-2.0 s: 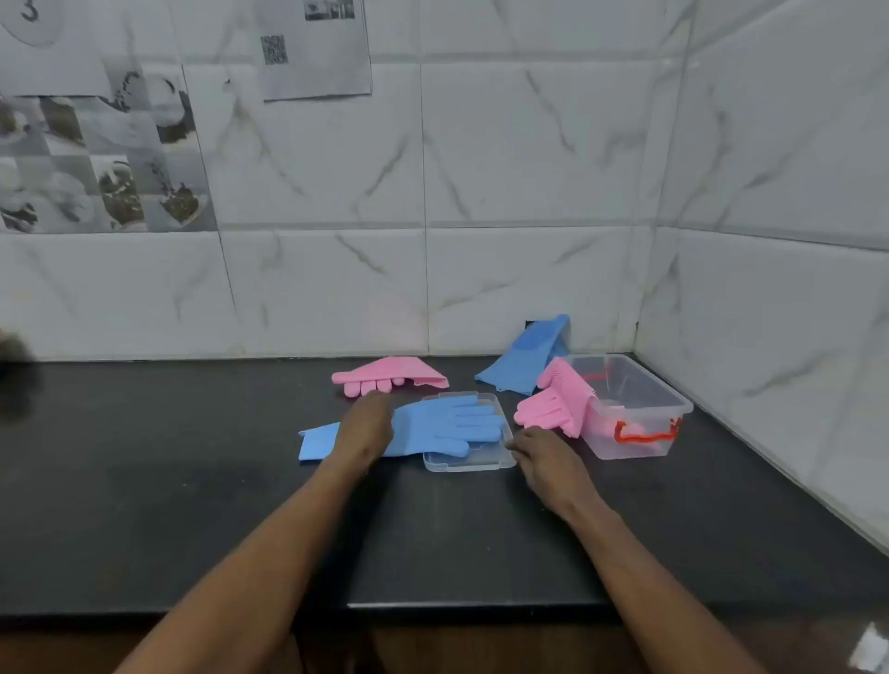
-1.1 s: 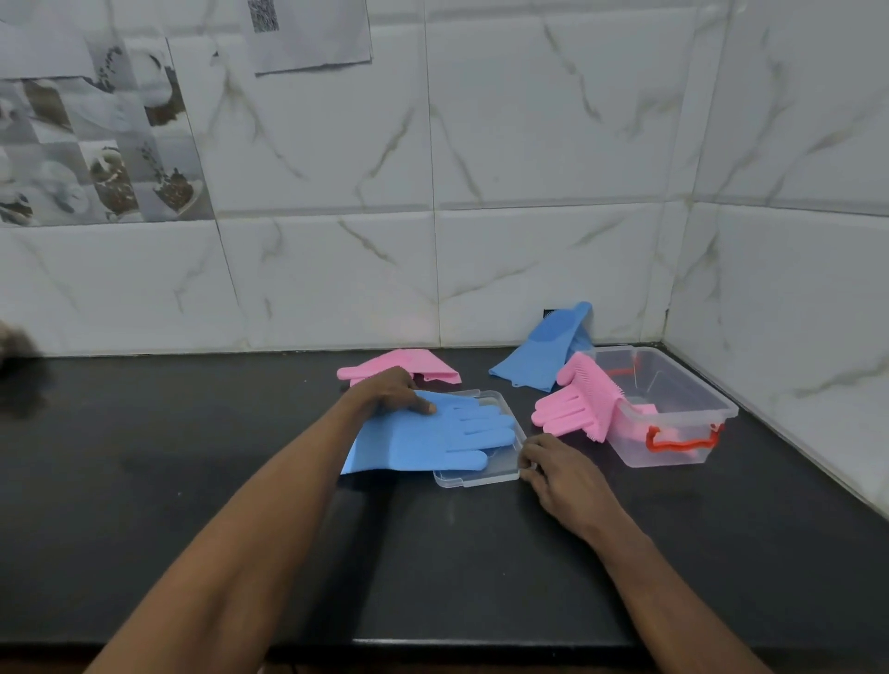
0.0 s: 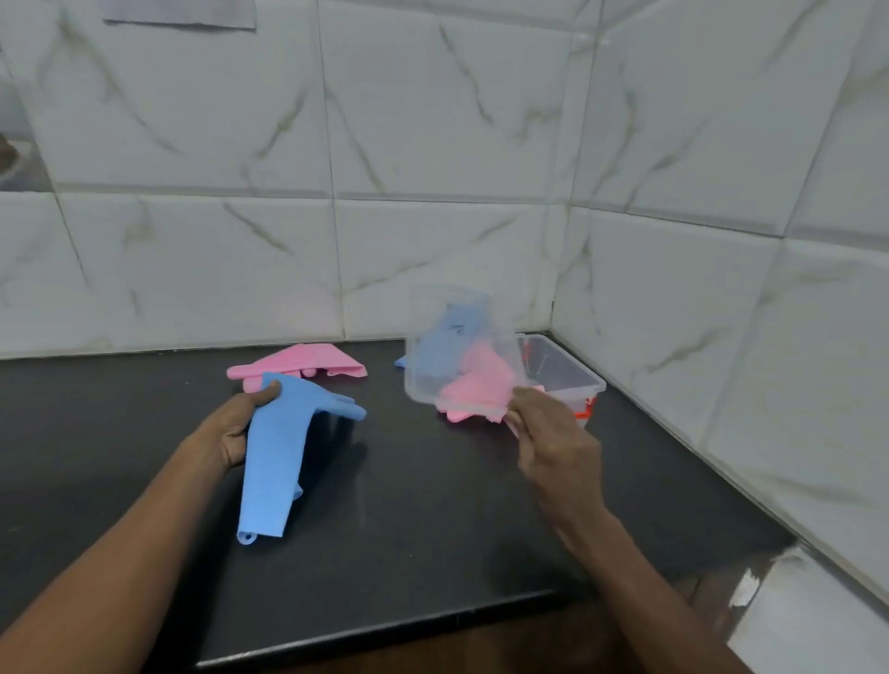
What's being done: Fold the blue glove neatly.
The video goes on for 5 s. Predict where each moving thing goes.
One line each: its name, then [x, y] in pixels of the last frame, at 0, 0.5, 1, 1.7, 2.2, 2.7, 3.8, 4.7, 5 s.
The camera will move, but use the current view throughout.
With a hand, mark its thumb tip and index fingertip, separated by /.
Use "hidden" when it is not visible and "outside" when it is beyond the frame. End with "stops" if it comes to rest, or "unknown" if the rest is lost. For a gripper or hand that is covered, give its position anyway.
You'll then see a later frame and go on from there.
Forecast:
blue rubber glove: [282, 431] [280, 454] [300, 466] [385, 465] [307, 488] [292, 492] [299, 507] stops
blue rubber glove: [447, 341] [447, 341] [447, 341] [447, 341] [447, 341] [447, 341] [446, 329] [375, 412] [383, 465]
clear plastic lid: [465, 354] [636, 430] [623, 467] [596, 467] stops
left hand: [285, 388]/[296, 409] [298, 408]/[310, 431] [320, 418]/[312, 427] [330, 416]/[334, 421] [301, 384]/[329, 406] [239, 445]/[230, 443] [282, 420]/[288, 415] [335, 391]/[351, 428] [372, 417]/[360, 418]
right hand: [522, 417]/[517, 407] [610, 469]/[629, 466] [535, 499]/[543, 483] [396, 419]/[395, 405] [319, 404]/[322, 414] [341, 453]/[371, 471] [421, 358]/[420, 355] [350, 462]/[338, 448] [398, 453]/[392, 454]

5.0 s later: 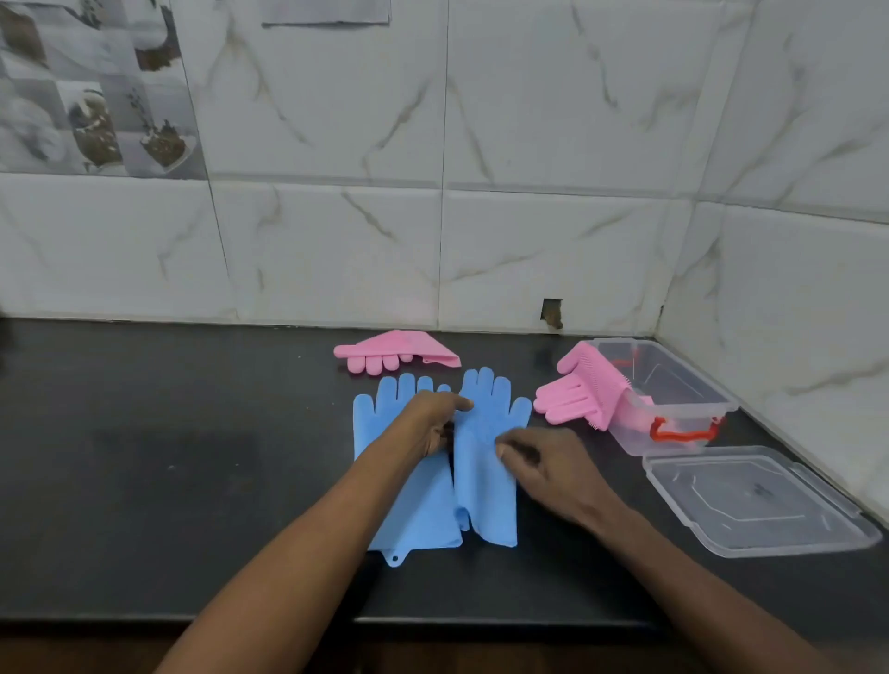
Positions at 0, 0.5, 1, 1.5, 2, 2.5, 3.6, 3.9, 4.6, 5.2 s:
blue rubber glove: [417, 493] [417, 493] [417, 493] [417, 493] [395, 475] [397, 477] [488, 466] [480, 463] [435, 470] [474, 464]
blue rubber glove: [486, 459] [506, 465] [503, 457] [406, 469] [398, 467] [398, 467] [495, 456] [484, 454] [435, 455] [478, 452]
left hand: [475, 410]/[460, 408] [478, 442]/[456, 436] [479, 360]/[482, 393] [380, 396]/[371, 410] [371, 398]/[345, 401] [361, 414]/[346, 425] [421, 383]/[385, 399] [423, 413]/[381, 399] [388, 434]/[346, 429] [427, 458]/[468, 442]
right hand: [505, 450]/[496, 449] [527, 428]/[531, 433] [500, 380]/[502, 380] [468, 407]/[484, 418] [441, 392]/[448, 408] [447, 398]/[447, 408] [520, 432]/[506, 429] [517, 428]/[503, 430] [436, 454]/[436, 421] [540, 456]/[572, 455]

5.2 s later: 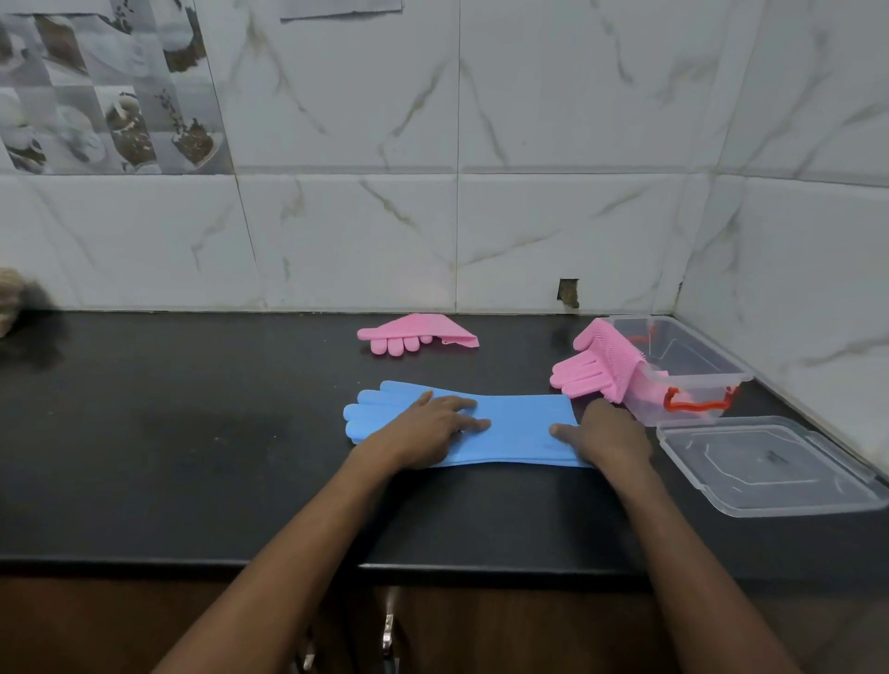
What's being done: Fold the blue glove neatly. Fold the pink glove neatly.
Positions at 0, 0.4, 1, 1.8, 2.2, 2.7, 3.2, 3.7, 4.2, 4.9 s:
blue rubber glove: [493, 435] [500, 433] [495, 427] [426, 424] [410, 429] [433, 425] [428, 420] [418, 418] [338, 412] [358, 382]
blue rubber glove: [497, 424] [504, 419] [495, 415] [424, 447] [405, 449] [424, 449] [419, 442] [426, 416] [381, 404] [381, 407]
left hand: [449, 429]/[487, 415] [465, 440]/[506, 419] [452, 437]/[499, 424] [410, 417]/[398, 398] [392, 387]/[357, 396] [418, 424]/[377, 415] [409, 383]/[360, 398] [407, 425]/[393, 422] [318, 413]/[304, 406] [415, 344]/[425, 341]
right hand: [557, 427]/[588, 426] [564, 431]/[581, 418] [555, 426]/[570, 421] [450, 392]/[456, 375] [437, 427]/[426, 402] [478, 419]/[499, 422] [453, 435]/[465, 428] [443, 425]/[447, 415] [390, 400]/[392, 410] [519, 393]/[514, 400]

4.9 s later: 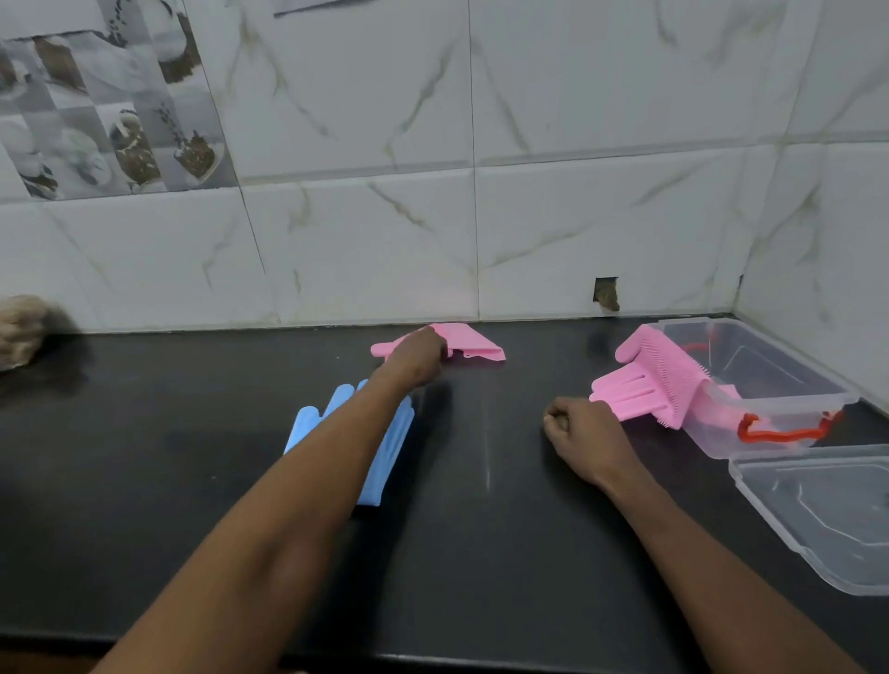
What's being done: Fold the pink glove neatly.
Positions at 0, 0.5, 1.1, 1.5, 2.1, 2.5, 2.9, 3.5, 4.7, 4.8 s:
blue rubber glove: [354, 438] [354, 438] [348, 452] [352, 449] [404, 366] [394, 364] stops
blue rubber glove: [396, 434] [396, 432] [396, 430] [402, 430] [438, 357] [433, 353] hidden hidden hidden hidden
pink rubber glove: [453, 341] [479, 336] [509, 441] [495, 463] [489, 450] [493, 453] [509, 444] [471, 479] stops
left hand: [432, 361]/[443, 357] [458, 313]/[464, 318] [353, 425]/[310, 417] [360, 440]/[323, 435] [407, 355]/[378, 350] [413, 345]/[358, 321] [486, 462]/[492, 420] [352, 471]/[381, 435] [427, 466]/[429, 441] [427, 466]/[430, 444]
right hand: [553, 418]/[547, 426] [541, 399]/[554, 387] [560, 422]/[563, 425] [530, 470]/[530, 468] [523, 470]/[520, 465] [523, 471]/[520, 462] [531, 427]/[540, 416] [661, 492]/[612, 470] [625, 396]/[625, 386] [632, 401]/[625, 384]

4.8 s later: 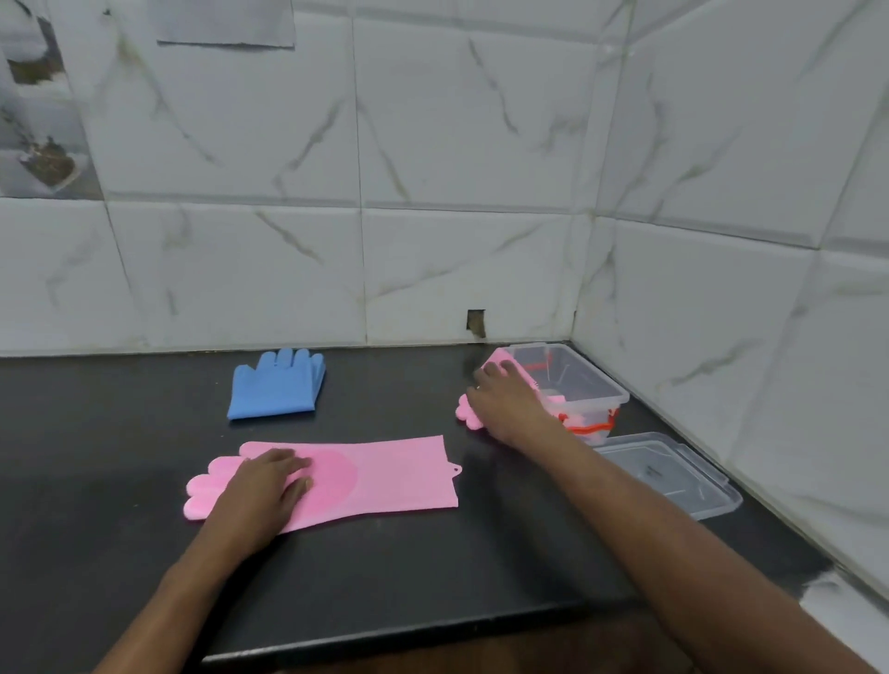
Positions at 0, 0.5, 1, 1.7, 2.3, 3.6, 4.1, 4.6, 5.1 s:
pink rubber glove: [503, 378] [513, 358] [540, 270] [386, 398] [348, 463] [340, 475] [332, 474] [336, 476] [322, 463]
left hand: [306, 477]/[311, 458] [296, 466]/[308, 452] [291, 449]/[304, 431] [359, 351]/[364, 347] [273, 393]/[275, 413] [224, 458]/[214, 466] [207, 456]/[211, 460] [196, 475]/[190, 473] [371, 496]/[383, 466]
right hand: [484, 408]/[481, 395] [479, 313]/[503, 319] [570, 193]/[551, 185] [351, 320]/[354, 317] [431, 459]/[453, 445] [432, 446]/[439, 443] [434, 444]/[444, 432] [431, 453]/[454, 432] [436, 456]/[458, 465]

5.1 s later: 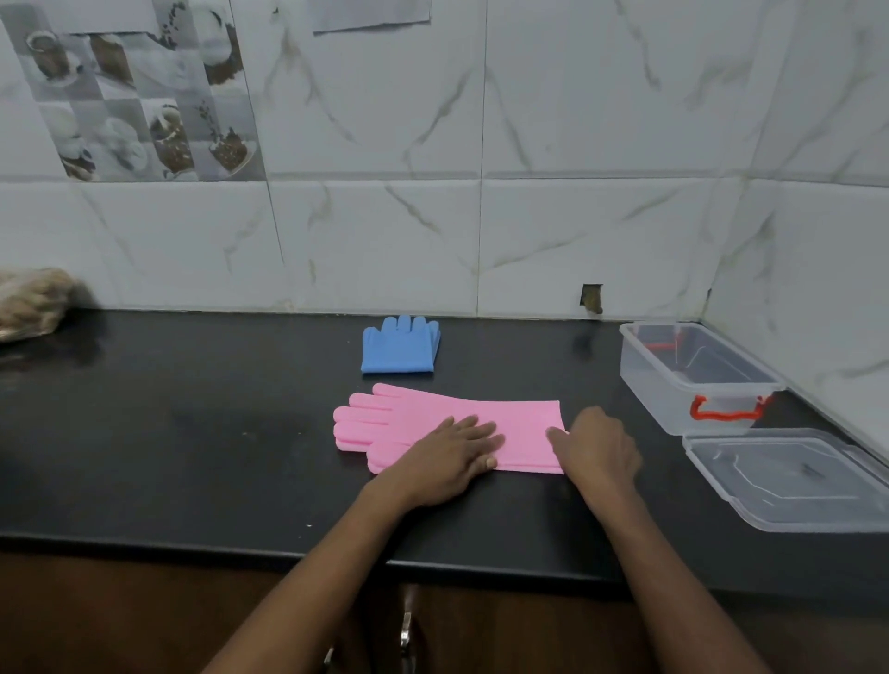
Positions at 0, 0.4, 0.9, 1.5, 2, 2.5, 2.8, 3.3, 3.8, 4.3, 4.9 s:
pink rubber glove: [451, 438] [453, 439] [402, 454] [422, 421] [419, 426] [411, 425] [413, 418] [407, 425] [423, 427] [431, 433] [447, 426]
pink rubber glove: [447, 420] [450, 419] [413, 440] [400, 455] [396, 457] [403, 442] [395, 441] [399, 447] [398, 440] [408, 418] [430, 407]
left hand: [493, 455]/[501, 429] [501, 470]/[501, 429] [415, 348]/[423, 392] [398, 399]/[395, 394] [396, 409]/[400, 397] [406, 429]/[405, 420] [367, 411]/[377, 410] [394, 418]/[396, 408] [391, 394]/[325, 418] [400, 440]/[340, 403] [370, 414]/[312, 392]
right hand: [556, 426]/[579, 437] [548, 431]/[553, 426] [435, 391]/[452, 331] [428, 438]/[436, 413] [433, 479]/[430, 432] [425, 409]/[427, 386] [404, 419]/[409, 388] [427, 415]/[428, 383] [484, 391]/[496, 410] [428, 412]/[443, 407] [459, 413]/[451, 407]

